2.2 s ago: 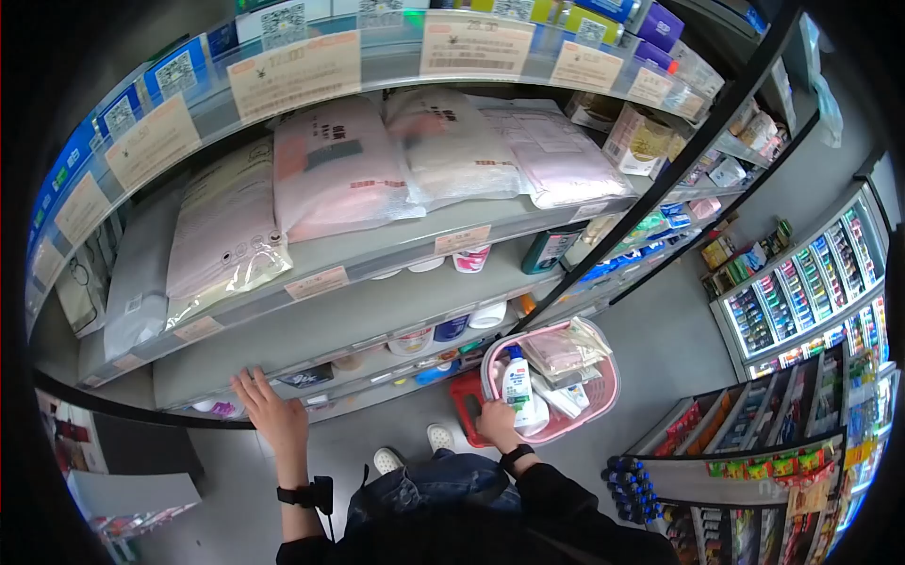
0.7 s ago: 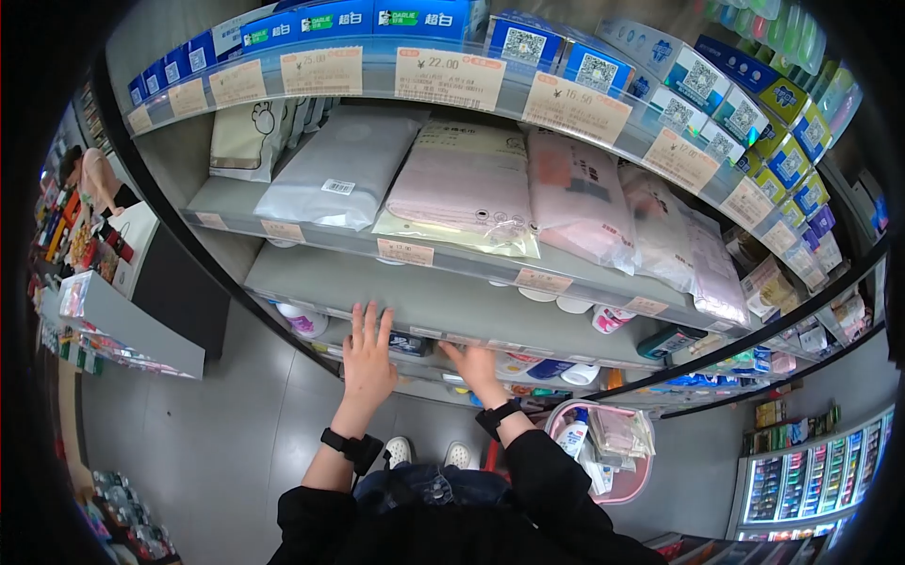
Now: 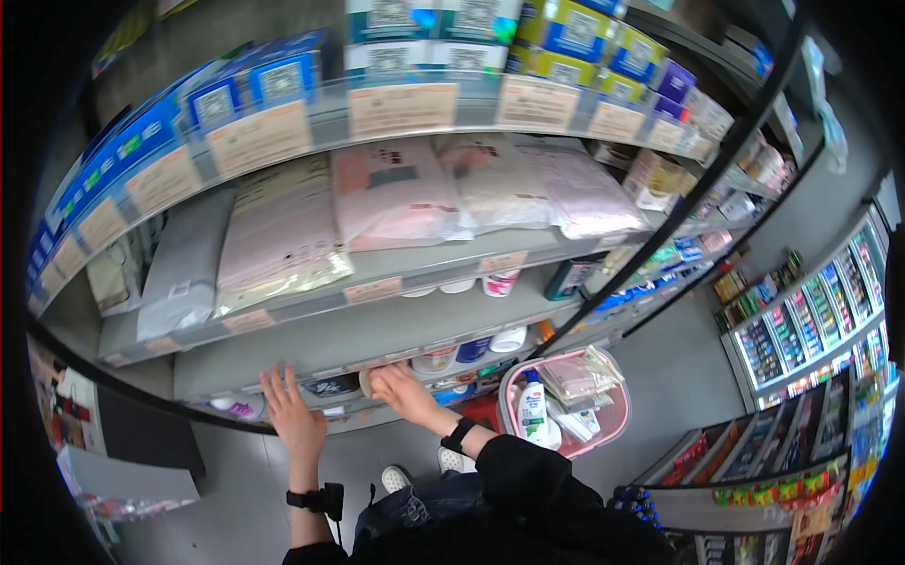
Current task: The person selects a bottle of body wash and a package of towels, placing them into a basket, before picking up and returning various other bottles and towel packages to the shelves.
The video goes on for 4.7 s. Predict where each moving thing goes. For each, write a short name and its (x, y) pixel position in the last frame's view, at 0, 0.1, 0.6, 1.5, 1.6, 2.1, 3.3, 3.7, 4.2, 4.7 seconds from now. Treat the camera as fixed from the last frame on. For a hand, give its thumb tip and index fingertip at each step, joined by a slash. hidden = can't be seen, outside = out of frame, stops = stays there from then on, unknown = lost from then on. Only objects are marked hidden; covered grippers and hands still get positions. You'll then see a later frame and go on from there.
amber body wash bottle: (375, 381) (384, 390) (533, 422) (585, 421) (586, 423) (593, 420) stops
dark blue pump bottle: (332, 384) (332, 384) (332, 384) (332, 384) (332, 384) (332, 384) (352, 407) (440, 426) (542, 402) (550, 402)
left hand: (310, 414)/(290, 367) (311, 415)/(291, 366) (311, 411)/(290, 364) (313, 408)/(289, 367) (312, 409)/(290, 367) (302, 416)/(288, 384) (338, 428)/(339, 406) (434, 447)/(427, 409) (367, 439)/(361, 422) (342, 453)/(336, 438)
right hand: (378, 394)/(378, 375) (392, 405)/(389, 383) (544, 420)/(558, 406) (570, 425)/(587, 412) (571, 423)/(586, 412) (552, 432)/(565, 417) (485, 438)/(490, 414) (450, 454)/(455, 412) (538, 420)/(562, 394) (549, 405)/(567, 389)

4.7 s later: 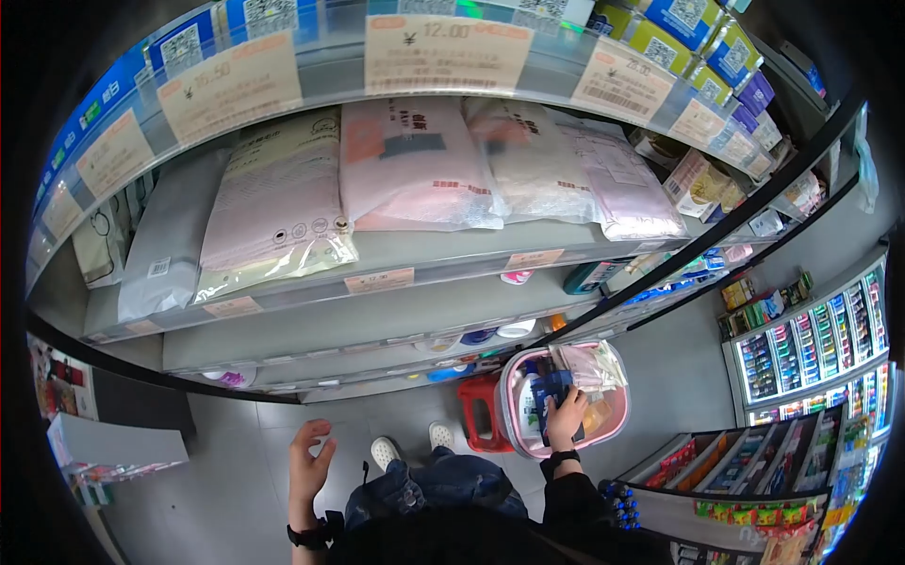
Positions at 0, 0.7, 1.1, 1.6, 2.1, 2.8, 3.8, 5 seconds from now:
white shampoo bottle with blue pump: hidden hidden hidden (260, 378) (328, 400) (522, 392) (536, 394) (534, 410)
left hand: (334, 441)/(328, 424) (315, 421)/(306, 406) (279, 350)/(269, 336) (284, 376)/(266, 361) (326, 420)/(308, 394) (390, 432)/(390, 412) (368, 450)/(360, 436) unknown
right hand: (551, 401)/(572, 386) (542, 416)/(566, 390) (541, 418)/(567, 391) (540, 425)/(566, 396) (515, 416)/(530, 390) (512, 420)/(536, 404) (528, 418)/(532, 399) unknown

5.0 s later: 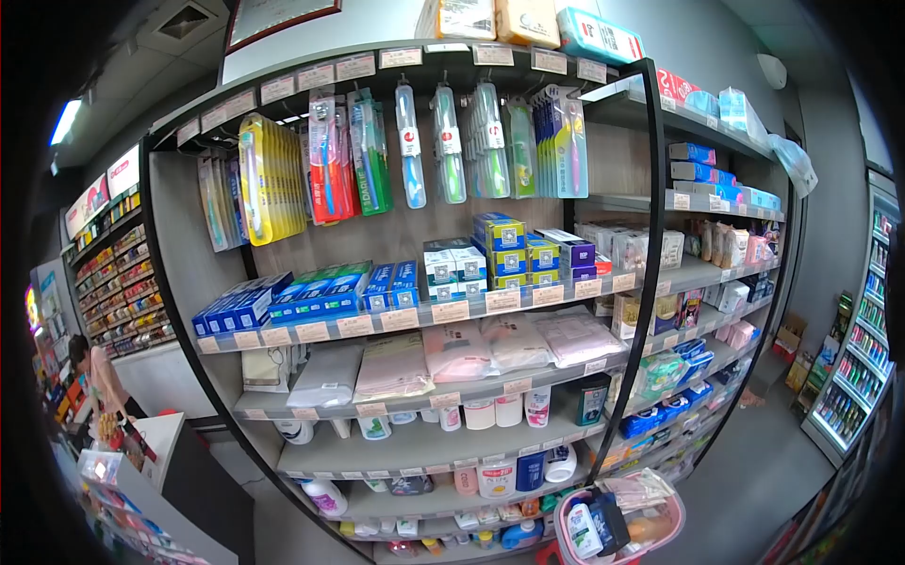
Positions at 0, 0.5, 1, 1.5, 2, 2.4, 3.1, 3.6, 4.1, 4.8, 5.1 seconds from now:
packaged pink towel: (636, 490) (636, 490) (636, 490) (636, 490) (637, 490) (641, 491) (538, 549) outside (367, 558) (364, 478) (377, 481)

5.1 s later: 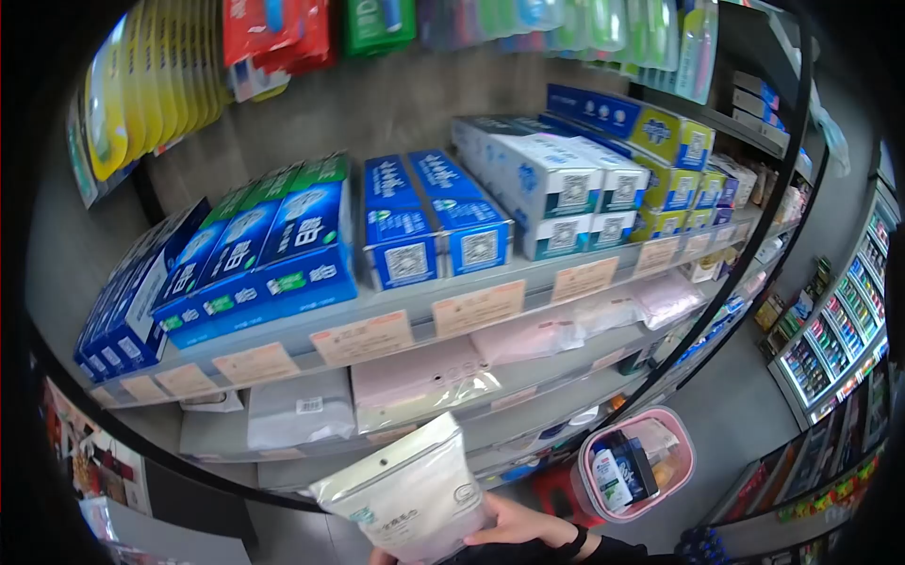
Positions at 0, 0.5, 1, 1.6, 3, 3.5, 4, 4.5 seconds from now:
packaged pink towel: (410, 497) (474, 398) (406, 366) (415, 360) (425, 338) stops
left hand: outside/(410, 522) (404, 559)/(399, 522) outside/(383, 541) outside/(397, 550) unknown
right hand: (473, 539)/(456, 489) (502, 429)/(527, 358) (437, 355)/(443, 327) (468, 392)/(478, 357) unknown

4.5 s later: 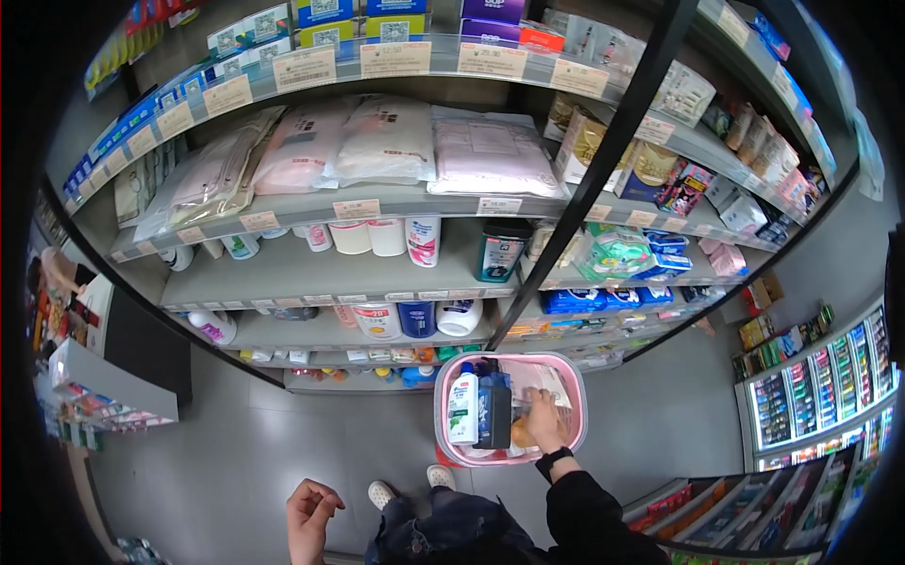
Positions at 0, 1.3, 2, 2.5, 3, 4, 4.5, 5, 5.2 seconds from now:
packaged pink towel: (539, 384) (292, 445) (231, 381) (177, 256) (208, 204) (225, 172) (212, 166) stops
left hand: (333, 498)/(332, 500) (259, 485)/(255, 440) (194, 444)/(198, 402) (136, 316)/(142, 267) (165, 182)/(163, 162) (227, 192)/(225, 144) (241, 244)/(227, 208) (288, 355)/(290, 348) (304, 362)/(306, 355)
right hand: (527, 413)/(529, 394) (328, 470)/(307, 455) (238, 451)/(257, 407) (276, 413)/(288, 372) (399, 384)/(412, 360) (479, 398)/(499, 382) (485, 422)/(514, 417) stops

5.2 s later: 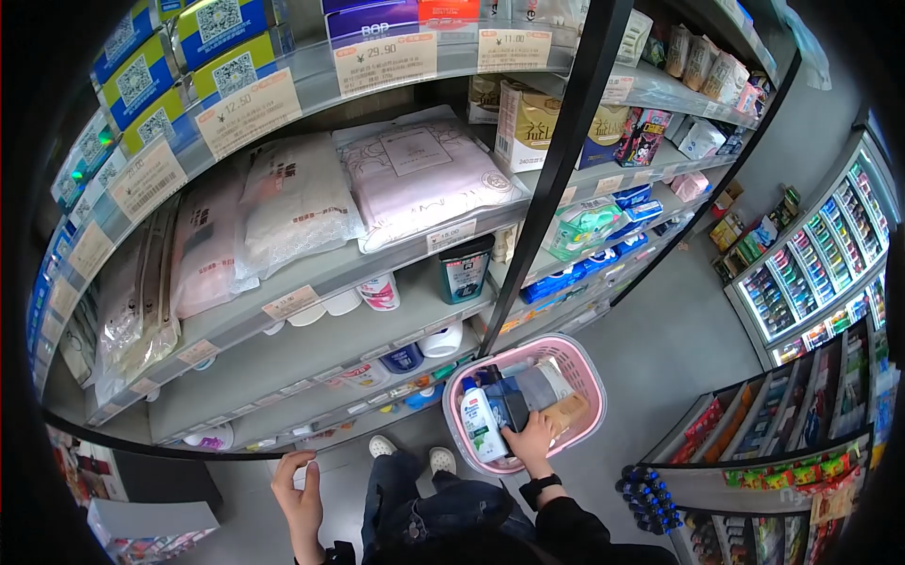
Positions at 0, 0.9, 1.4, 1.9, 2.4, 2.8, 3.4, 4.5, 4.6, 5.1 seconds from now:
dark blue pump bottle: (505, 404) (509, 409) (446, 434) (310, 459) (255, 429) (255, 424) (275, 414) (262, 419) stops
white shampoo bottle with blue pump: (479, 422) (479, 422) (479, 422) (479, 422) (479, 422) (479, 422) (479, 422) (475, 428) (469, 431) (349, 471)
left hand: (312, 467)/(311, 459) (304, 481)/(301, 473) (359, 479)/(344, 452) (332, 464)/(286, 447) (269, 426)/(224, 431) (268, 414)/(225, 419) (278, 410)/(237, 408) (313, 464)/(308, 449) (324, 467)/(319, 449) (341, 496)/(332, 460)
right hand: (506, 429)/(531, 416) (499, 416)/(526, 400) (445, 453)/(467, 416) (344, 484)/(333, 447) (475, 433)/(476, 417) (494, 431)/(493, 418) (492, 428)/(495, 416) (469, 446)/(477, 431) (466, 452)/(470, 433) (355, 488)/(353, 463)

